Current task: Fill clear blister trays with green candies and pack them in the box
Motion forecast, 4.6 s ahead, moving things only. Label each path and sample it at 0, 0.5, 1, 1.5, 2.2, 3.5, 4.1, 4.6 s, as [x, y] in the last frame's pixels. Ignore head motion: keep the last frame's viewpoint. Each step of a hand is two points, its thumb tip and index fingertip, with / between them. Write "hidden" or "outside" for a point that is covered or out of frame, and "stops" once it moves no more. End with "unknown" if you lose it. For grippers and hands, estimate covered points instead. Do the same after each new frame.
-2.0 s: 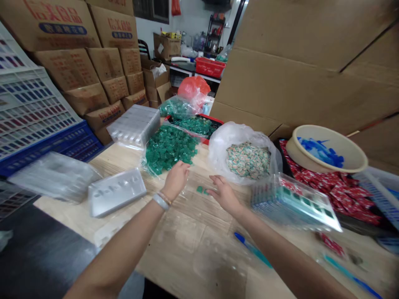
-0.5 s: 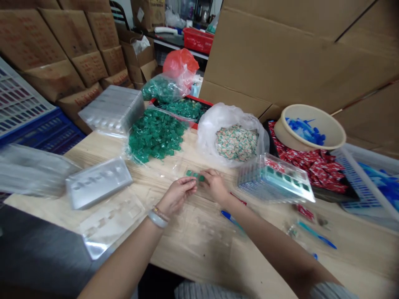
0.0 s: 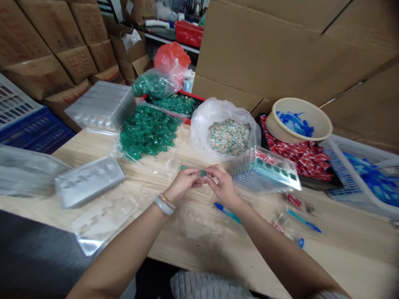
green square candy: hidden hidden hidden [173, 143] [207, 179] [205, 183] stops
green square candy: hidden hidden hidden hidden [194, 173] [210, 171] [211, 154] [195, 158]
left hand: [200, 174]/[204, 175] [190, 174]/[195, 169] [169, 147]/[172, 148] [172, 145]/[173, 142] [194, 174]/[191, 176] [196, 131]/[194, 140] [202, 105]/[204, 106] [196, 161]/[200, 155]
right hand: [207, 177]/[204, 173] [204, 181]/[202, 177] [175, 138]/[172, 134] [174, 143]/[173, 139] [207, 180]/[203, 179] [213, 167]/[211, 166] [213, 152]/[211, 151] [200, 158]/[200, 160]

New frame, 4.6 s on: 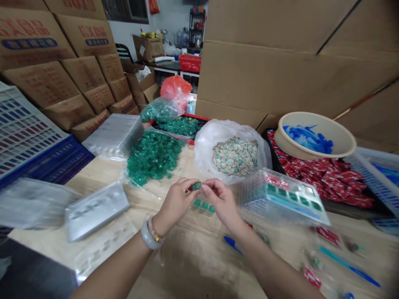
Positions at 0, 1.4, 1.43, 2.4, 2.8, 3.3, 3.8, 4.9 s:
green square candy: [197, 186] [165, 187] [164, 187] [201, 224] [213, 278] [251, 284] [240, 283] [242, 295]
left hand: [198, 190]/[202, 182] [165, 188]/[168, 184] [164, 188]/[167, 183] [207, 230]/[207, 216] [218, 281]/[221, 273] [207, 222]/[207, 224] [203, 225]/[206, 221] [222, 249]/[223, 255]
right hand: [202, 187]/[202, 188] [192, 114]/[192, 113] [192, 114]/[193, 114] [211, 238]/[204, 227] [219, 287]/[215, 281] [258, 293]/[252, 283] [244, 292]/[236, 281] outside/[239, 291]

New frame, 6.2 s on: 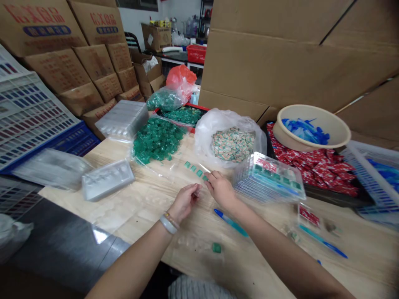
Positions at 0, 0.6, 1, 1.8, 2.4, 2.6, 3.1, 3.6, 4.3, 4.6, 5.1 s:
green square candy: hidden hidden hidden hidden hidden [169, 130] [170, 131] [171, 134] [229, 239] [214, 245] [210, 242]
green square candy: hidden hidden hidden hidden hidden hidden hidden hidden [169, 155] [165, 158] [203, 232]
left hand: [199, 184]/[201, 187] [199, 184]/[192, 190] [182, 169]/[181, 176] [173, 112]/[174, 112] [167, 130]/[167, 128] [165, 129]/[165, 127] [158, 131]/[158, 129] [168, 140]/[171, 140] [171, 159]/[172, 156] [166, 150]/[166, 149] [200, 229]/[200, 222]
right hand: [206, 182]/[203, 176] [205, 183]/[201, 179] [205, 186]/[202, 178] [196, 158]/[195, 164] [179, 135]/[176, 133] [170, 134]/[168, 129] [173, 133]/[169, 130] [173, 138]/[171, 135] [230, 243]/[230, 237] [215, 246]/[212, 242] [211, 244]/[210, 237]

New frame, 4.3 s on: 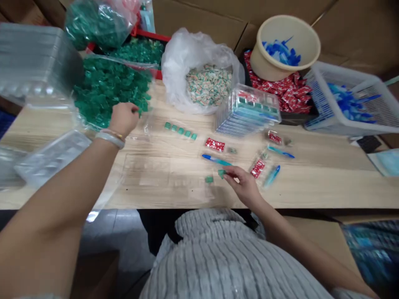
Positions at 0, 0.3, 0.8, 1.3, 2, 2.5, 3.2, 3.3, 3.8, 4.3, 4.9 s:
green square candy: [221, 173] [208, 179] [205, 179] [210, 178] stops
green square candy: [135, 110] [130, 112] [197, 174] [211, 170] [202, 177] stops
green square candy: hidden hidden hidden [199, 176] [192, 176] [194, 157] [197, 184] [200, 186] hidden hidden hidden
green square candy: hidden hidden hidden hidden hidden hidden [186, 177] [188, 181] [199, 177] [192, 185] [194, 180]
left hand: [140, 117]/[140, 113] [128, 104]/[127, 102] [194, 175]/[192, 169] [200, 176]/[197, 171] [202, 178]/[198, 171] [185, 160]/[184, 154] [189, 184]/[186, 175] [190, 184]/[188, 177] [188, 191]/[189, 183] [187, 188]/[188, 187] [186, 190]/[191, 181]
right hand: [222, 176]/[221, 172] [209, 183]/[206, 181] [205, 183]/[203, 179] [213, 174]/[211, 172] [207, 184]/[204, 181] [196, 158]/[194, 156] [199, 189]/[196, 185] [197, 188]/[193, 180] [197, 182]/[194, 179] [199, 188]/[192, 187] [195, 188]/[188, 179]

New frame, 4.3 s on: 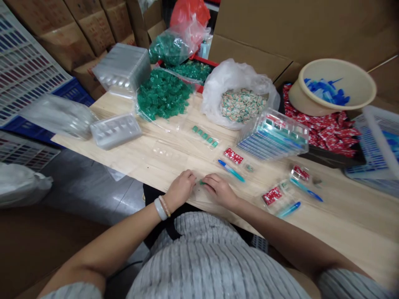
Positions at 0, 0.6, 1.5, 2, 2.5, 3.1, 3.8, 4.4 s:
green square candy: hidden hidden [185, 99] [179, 98] [179, 95] [174, 89] [182, 98] [203, 167]
left hand: [195, 183]/[197, 182] [194, 182]/[201, 178] [167, 99]/[166, 102] [175, 96]/[178, 98] [164, 101]/[168, 103] [174, 93]/[175, 99] [179, 102]/[177, 108] [194, 174]/[197, 168]
right hand: [206, 186]/[200, 183] [202, 184]/[199, 174] [185, 102]/[182, 101] [181, 99]/[179, 97] [180, 93]/[177, 90] [175, 87]/[175, 88] [184, 99]/[185, 98] [204, 172]/[202, 167]

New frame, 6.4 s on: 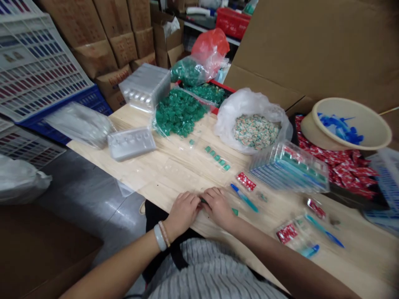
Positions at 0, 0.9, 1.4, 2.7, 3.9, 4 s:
green square candy: [203, 200] hidden hidden hidden [191, 172] [191, 172]
green square candy: [191, 142] [189, 142] [182, 129] [185, 177] [184, 171] [184, 171]
left hand: [200, 209]/[199, 208] [187, 141]/[188, 143] [181, 119]/[179, 129] [183, 172]/[183, 177] [170, 146]/[172, 143] [163, 118]/[165, 117]
right hand: [203, 206]/[201, 201] [194, 143]/[191, 144] [182, 126]/[182, 126] [193, 179]/[190, 176] [189, 164]/[186, 153] [187, 137]/[185, 131]

